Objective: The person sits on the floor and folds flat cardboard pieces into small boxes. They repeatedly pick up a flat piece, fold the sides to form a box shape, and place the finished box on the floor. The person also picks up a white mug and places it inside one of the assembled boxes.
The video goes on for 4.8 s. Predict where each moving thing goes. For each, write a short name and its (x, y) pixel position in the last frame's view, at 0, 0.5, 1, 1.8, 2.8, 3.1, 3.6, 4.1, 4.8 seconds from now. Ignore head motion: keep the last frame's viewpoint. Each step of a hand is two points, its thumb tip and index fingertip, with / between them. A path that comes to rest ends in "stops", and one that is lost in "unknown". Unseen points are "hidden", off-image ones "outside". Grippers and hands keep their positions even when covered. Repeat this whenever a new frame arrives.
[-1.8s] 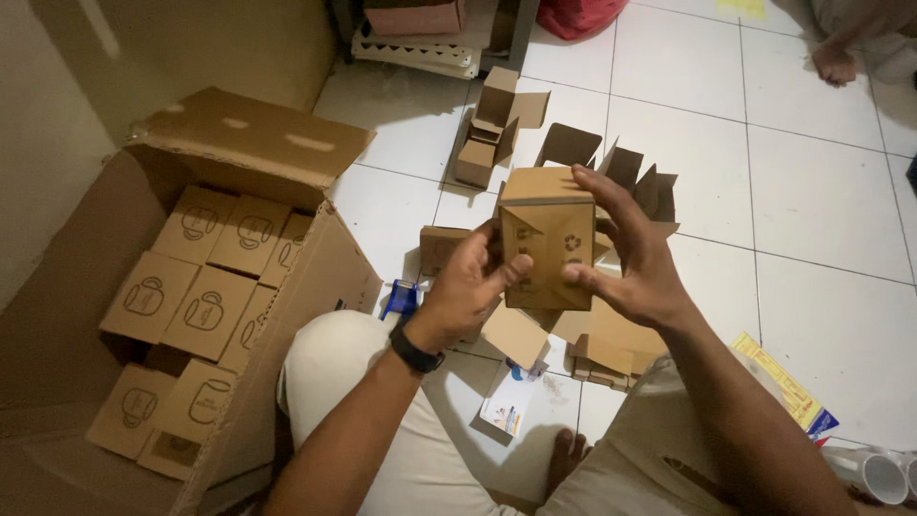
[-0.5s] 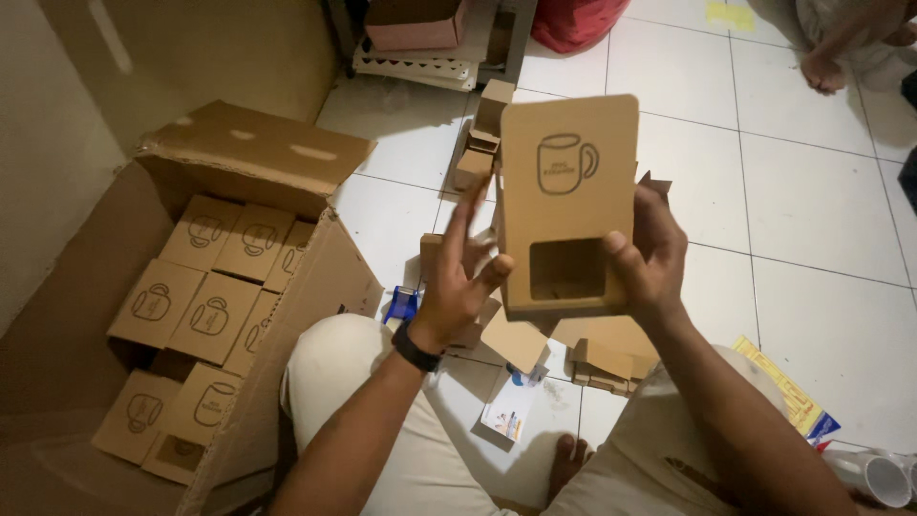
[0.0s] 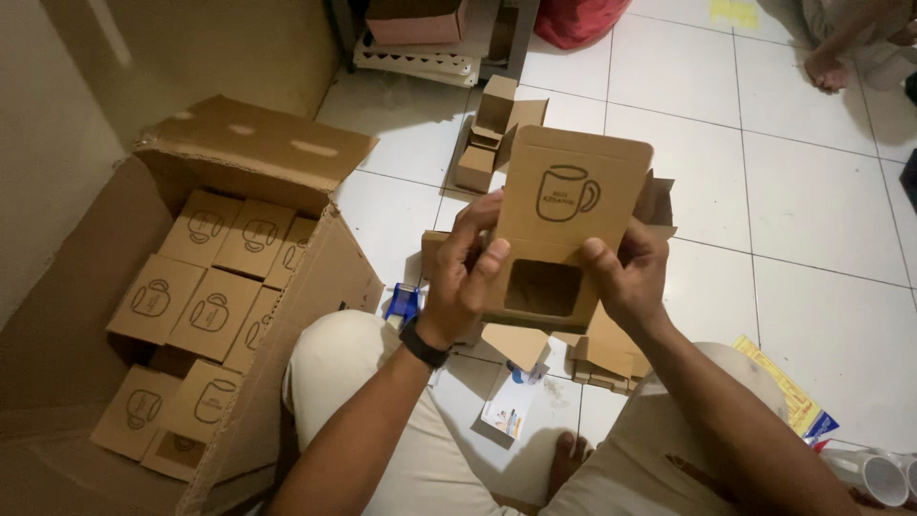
brown cardboard mug box with window: (556, 251) (552, 260) (551, 279) (576, 250) (627, 243) (629, 241) (640, 243) stops
left hand: (505, 258)/(509, 210) (522, 263)/(513, 228) (557, 293)/(537, 261) (539, 275)/(527, 220) (492, 212)/(493, 210) (491, 213)/(494, 210) (472, 222)/(477, 220) (469, 222)/(473, 219) (488, 227)/(491, 225)
right hand: (585, 245)/(580, 242) (587, 234)/(584, 241) (572, 260)/(564, 213) (580, 290)/(585, 212) (632, 276)/(638, 233) (632, 271)/(641, 228) (601, 335)/(594, 315) (591, 333)/(587, 324) (539, 386)/(554, 361)

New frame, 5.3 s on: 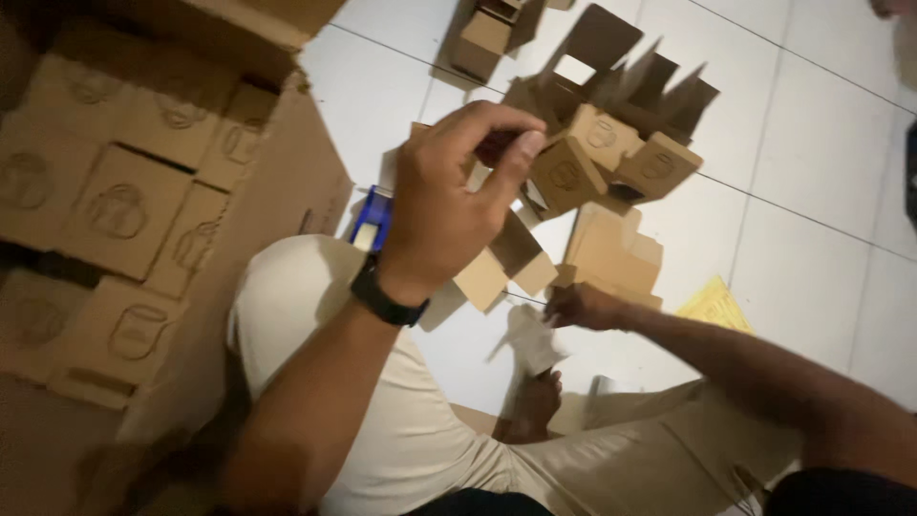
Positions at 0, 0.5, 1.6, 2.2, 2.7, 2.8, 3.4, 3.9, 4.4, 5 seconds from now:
brown cardboard mug box with window: (613, 258) (613, 258) (634, 253) (687, 148) (674, 163) (670, 158) (645, 145) (647, 178) (649, 176) (655, 180)
small white printed packet: (533, 341) (723, 354) hidden hidden hidden hidden hidden hidden hidden hidden
left hand: (541, 142)/(544, 138) (540, 143)/(542, 141) (664, 233)/(679, 220) (649, 247)/(620, 109) (627, 201)/(604, 179) (616, 205)/(602, 179) (538, 120)/(528, 75) (610, 242)/(635, 154) (573, 244)/(582, 112) (564, 226)/(614, 108)
right hand: (550, 330)/(543, 322) (717, 346)/(726, 351) (648, 265)/(648, 257) (660, 212)/(680, 187) (748, 169)/(912, 64) (745, 179)/(846, 73) (731, 163)/(679, 154) (694, 192)/(652, 176) (652, 271)/(765, 168) (682, 225)/(675, 220)

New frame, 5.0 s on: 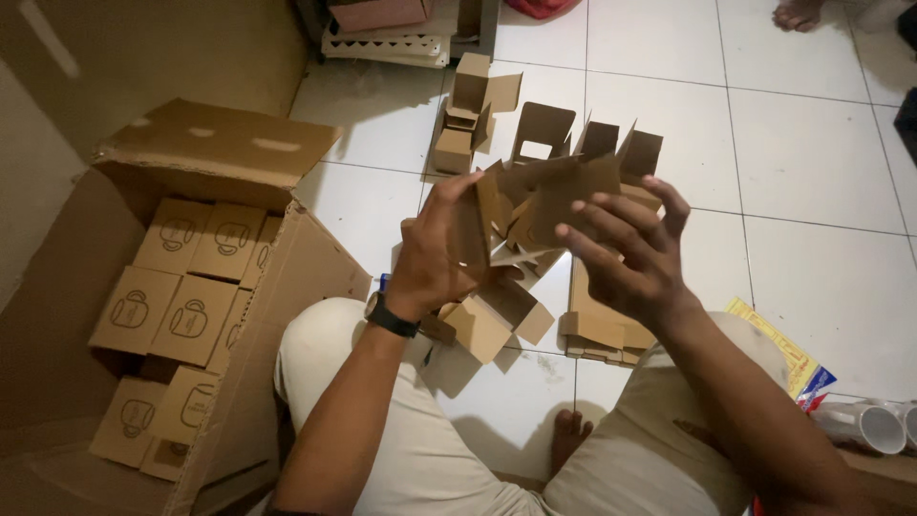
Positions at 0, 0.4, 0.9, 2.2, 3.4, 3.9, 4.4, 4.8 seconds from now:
brown cardboard mug box with window: (533, 215) (530, 221) (539, 226) (527, 220) (538, 242) (535, 289) (543, 222) (539, 226)
left hand: (487, 264)/(481, 175) (495, 269)/(485, 189) (530, 297)/(498, 199) (525, 288)/(502, 239) (531, 306)/(495, 220) (533, 325)/(529, 226) (530, 254)/(515, 223) (530, 253)/(524, 229)
right hand: (574, 243)/(556, 239) (579, 235)/(572, 245) (564, 236)/(554, 219) (551, 265)/(559, 232) (638, 264)/(606, 182) (593, 283)/(535, 223) (551, 242)/(575, 156) (546, 237)/(567, 175)

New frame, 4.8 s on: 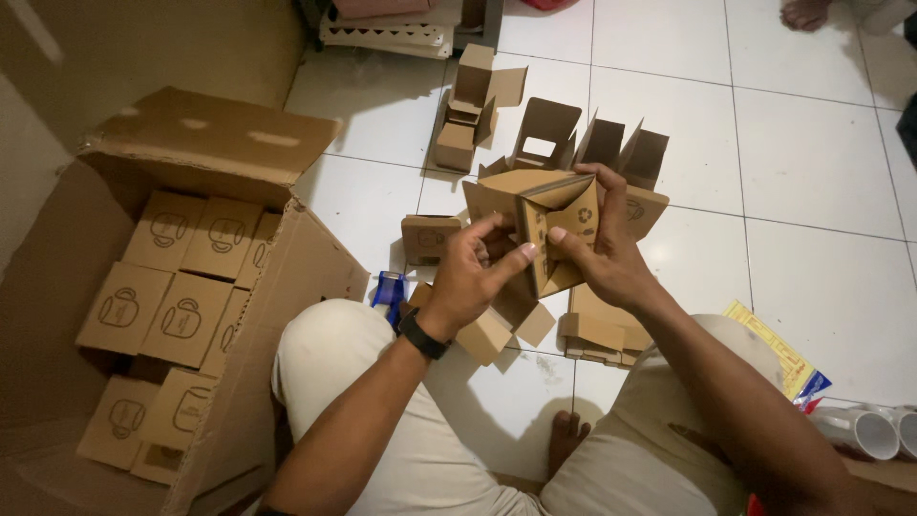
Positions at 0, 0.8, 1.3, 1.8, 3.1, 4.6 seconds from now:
brown cardboard mug box with window: (549, 229) (540, 230) (548, 228) (544, 229) (533, 238) (529, 209)
left hand: (540, 257)/(533, 231) (529, 251)/(530, 231) (528, 249)/(535, 228) (523, 249)/(529, 231) (544, 255)/(536, 240) (470, 222)/(470, 174)
right hand: (555, 240)/(579, 176) (552, 234)/(571, 169) (579, 224)/(579, 161) (573, 227)/(575, 165) (544, 266)/(556, 187) (578, 251)/(590, 161)

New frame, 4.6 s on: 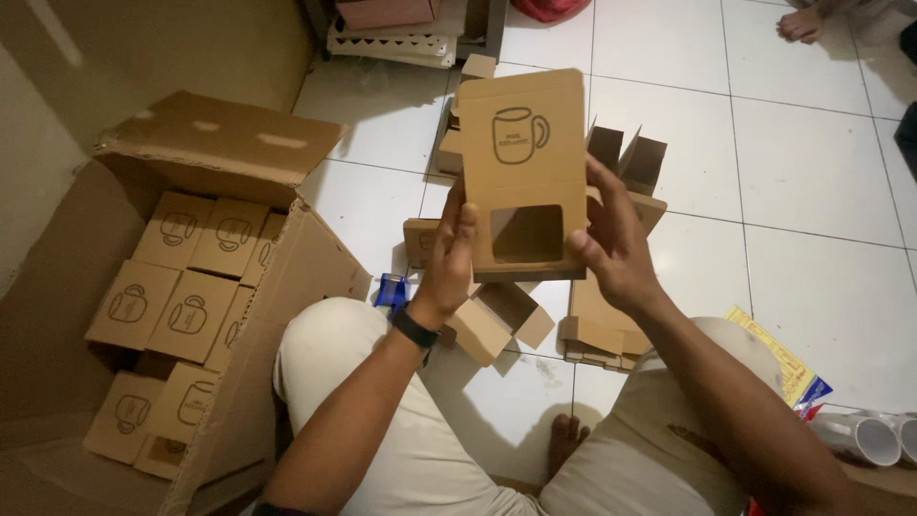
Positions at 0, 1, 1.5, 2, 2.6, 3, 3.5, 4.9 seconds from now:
brown cardboard mug box with window: (526, 208) (553, 240) (554, 243) (547, 261) (547, 274) (569, 275) (598, 254) (574, 168)
left hand: (468, 220)/(469, 175) (511, 259)/(504, 212) (522, 263)/(512, 214) (526, 275)/(492, 197) (529, 288)/(530, 218) (537, 313)/(541, 239) (557, 318)/(558, 248) (483, 176)/(466, 150)
right hand: (572, 247)/(584, 161) (614, 218)/(575, 224) (600, 215)/(575, 228) (582, 246)/(555, 205) (563, 238)/(544, 231) (568, 236)/(560, 241) (627, 225)/(585, 216) (616, 180)/(601, 170)

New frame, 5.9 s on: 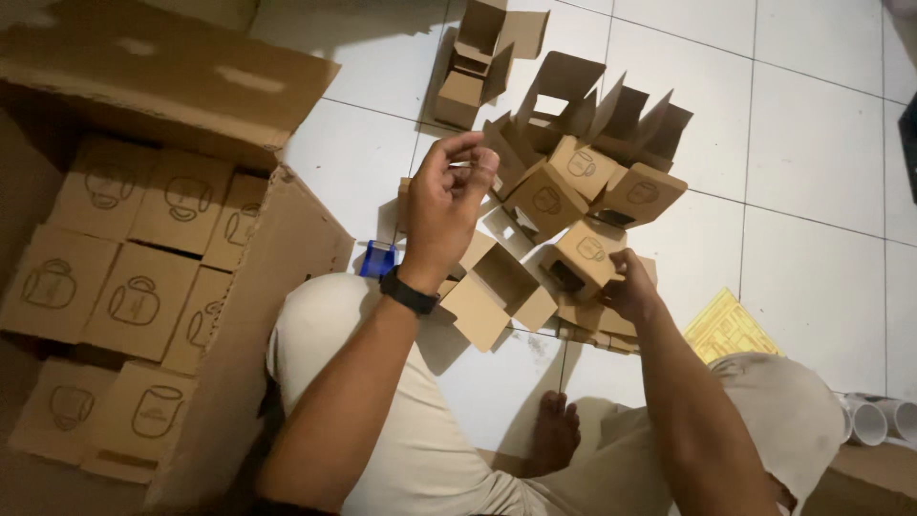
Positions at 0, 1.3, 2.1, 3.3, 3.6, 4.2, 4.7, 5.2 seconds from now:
brown cardboard mug box with window: (583, 259) (544, 243) (544, 243) (544, 243) (544, 243) (544, 243) hidden hidden
flat brown cardboard box blank: (609, 308) (609, 308) (610, 288) (613, 285) (629, 288) (666, 277) (640, 206) (607, 224)
left hand: (495, 168)/(480, 145) (480, 168)/(471, 149) (478, 168)/(468, 148) (473, 180)/(469, 157) (474, 180)/(472, 160) (492, 194)/(496, 176) (568, 260)/(553, 199) (575, 279)/(508, 156)
right hand: (605, 255)/(604, 269) (576, 313)/(602, 266) (559, 287)/(608, 257) (600, 286)/(606, 285) (642, 269)/(646, 270) (644, 284)/(693, 285) (613, 272)/(639, 226) (577, 294)/(585, 239)

